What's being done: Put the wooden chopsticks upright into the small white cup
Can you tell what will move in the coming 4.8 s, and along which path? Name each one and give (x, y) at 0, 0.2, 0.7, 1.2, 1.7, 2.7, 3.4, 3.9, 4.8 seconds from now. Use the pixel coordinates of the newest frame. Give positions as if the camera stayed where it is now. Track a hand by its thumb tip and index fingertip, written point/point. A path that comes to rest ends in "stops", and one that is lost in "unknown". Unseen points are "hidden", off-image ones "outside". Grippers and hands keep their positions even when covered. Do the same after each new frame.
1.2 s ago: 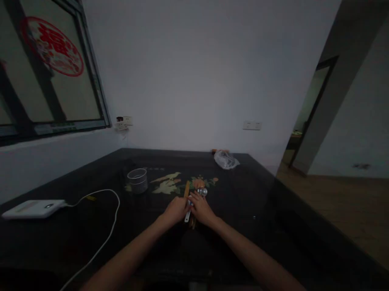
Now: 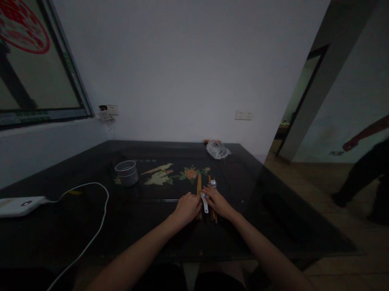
small white cup: (127, 173) (127, 173) (127, 173) (127, 173) (127, 173) (127, 173) (127, 173) (127, 173) (142, 172)
metal spoon: (215, 186) (215, 186) (215, 187) (217, 190) (222, 187) stops
left hand: (201, 203)/(200, 202) (201, 201)/(200, 200) (204, 205)/(206, 198) (205, 206)/(207, 202) (206, 205)/(207, 202) (205, 199)/(206, 198) (121, 162)/(125, 160) unknown
right hand: (206, 198)/(200, 191) (206, 197)/(201, 191) (215, 191)/(211, 187) (218, 193)/(215, 190) (222, 191)/(220, 188) (222, 190)/(222, 190) (186, 180)/(185, 176) (141, 180)/(143, 170) (142, 182)/(145, 168)

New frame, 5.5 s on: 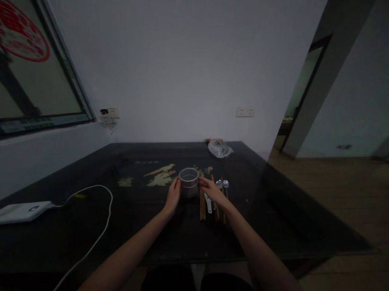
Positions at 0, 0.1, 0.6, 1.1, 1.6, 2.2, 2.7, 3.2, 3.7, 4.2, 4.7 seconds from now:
light wooden chopstick pair: (202, 202) (202, 202) (202, 202) (202, 202) (202, 202) (202, 202) (200, 194) (200, 195) (204, 180) (194, 186) (196, 185)
left hand: (180, 178)/(183, 174) (180, 179)/(183, 175) (180, 178)/(184, 176) (180, 178)/(183, 175) (179, 178)/(179, 171) (187, 197)/(193, 193) (202, 223)/(204, 218) (200, 219)/(203, 215) (197, 203)/(197, 205) (198, 196)/(199, 193) (198, 197)/(199, 199)

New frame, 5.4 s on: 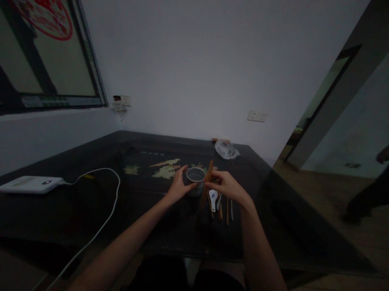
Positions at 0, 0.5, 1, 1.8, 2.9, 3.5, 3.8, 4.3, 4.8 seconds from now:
light wooden chopstick pair: (207, 182) (216, 162) (205, 160) (200, 163) (200, 162) (204, 162) stops
left hand: (196, 183)/(188, 167) (198, 191)/(192, 174) (198, 193)/(193, 175) (198, 192)/(194, 174) (199, 190)/(194, 172) (192, 179)/(195, 177) (207, 206)/(205, 208) (213, 201)/(206, 202) (209, 202)/(203, 201)
right hand: (205, 184)/(203, 182) (218, 156)/(215, 155) (201, 163)/(201, 161) (196, 166)/(197, 161) (204, 164)/(198, 163) (223, 180)/(221, 181) (222, 186)/(221, 187) (223, 190)/(222, 190) (222, 191)/(222, 191)

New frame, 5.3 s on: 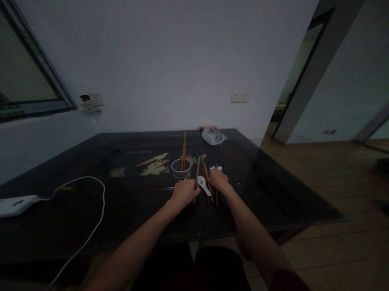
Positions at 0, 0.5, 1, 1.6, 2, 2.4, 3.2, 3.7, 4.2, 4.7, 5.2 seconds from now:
light wooden chopstick pair: (197, 179) (201, 175) (200, 172) (202, 170) (200, 169) (199, 166) (191, 170) (189, 171) (190, 170) (188, 167) (163, 131)
left hand: (197, 186)/(194, 190) (201, 181)/(201, 186) (202, 177)/(201, 184) (202, 178)/(200, 184) (201, 178)/(201, 183) (200, 179)/(200, 183) (191, 167)/(191, 165) (191, 168)/(192, 167) (191, 168)/(191, 167) (189, 165)/(189, 165) (164, 128)/(164, 128)
right hand: (207, 178)/(210, 176) (207, 176)/(209, 176) (213, 161)/(213, 166) (200, 165)/(203, 171) (199, 165)/(201, 170) (197, 169)/(199, 171) (190, 177)/(191, 179) (189, 180)/(191, 181) (189, 179)/(191, 182) (188, 179)/(188, 178) (190, 170)/(194, 158)

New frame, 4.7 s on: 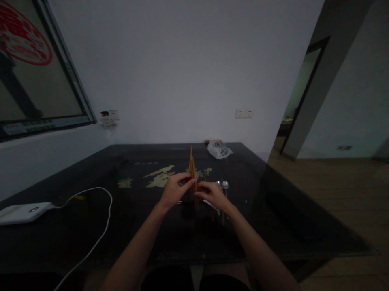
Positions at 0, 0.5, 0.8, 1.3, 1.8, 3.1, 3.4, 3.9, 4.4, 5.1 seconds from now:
light wooden chopstick pair: (191, 159) (191, 159) (191, 159) (191, 159) (191, 159) (186, 167) stops
light wooden chopstick pair: (194, 182) (172, 146) (178, 158) (183, 164) (186, 167) stops
left hand: (195, 180)/(195, 180) (174, 144)/(173, 144) (180, 153)/(179, 154) (185, 161)/(185, 163) (187, 165)/(187, 166) (189, 167)/(187, 164) (181, 161)/(178, 157) (177, 179)/(178, 178) (173, 175)/(175, 176) (208, 222)/(211, 225)
right hand: (194, 194)/(194, 193) (196, 185)/(200, 172) (190, 193)/(197, 172) (186, 195)/(192, 172) (185, 195)/(190, 174) (186, 195)/(190, 175) (186, 196)/(190, 174) (188, 197)/(190, 176) (211, 184)/(209, 182) (207, 189)/(210, 190)

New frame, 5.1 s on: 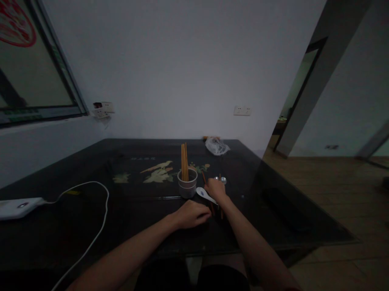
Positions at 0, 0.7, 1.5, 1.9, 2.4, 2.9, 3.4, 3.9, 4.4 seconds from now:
reddish-brown wooden chopstick pair: (208, 194) (222, 192) (222, 196) (223, 192) (224, 185) (205, 184) stops
left hand: (208, 216)/(210, 219) (208, 215)/(210, 218) (207, 216)/(209, 219) (207, 216)/(209, 219) (208, 207)/(210, 213) (208, 202)/(205, 206) (205, 203)/(206, 204) stops
right hand: (206, 185)/(209, 185) (222, 182)/(223, 177) (221, 185)/(219, 182) (221, 183)/(223, 178) (221, 176)/(220, 169) (203, 184)/(205, 173) (204, 185)/(204, 183) (205, 186)/(205, 184) (204, 187)/(205, 187)

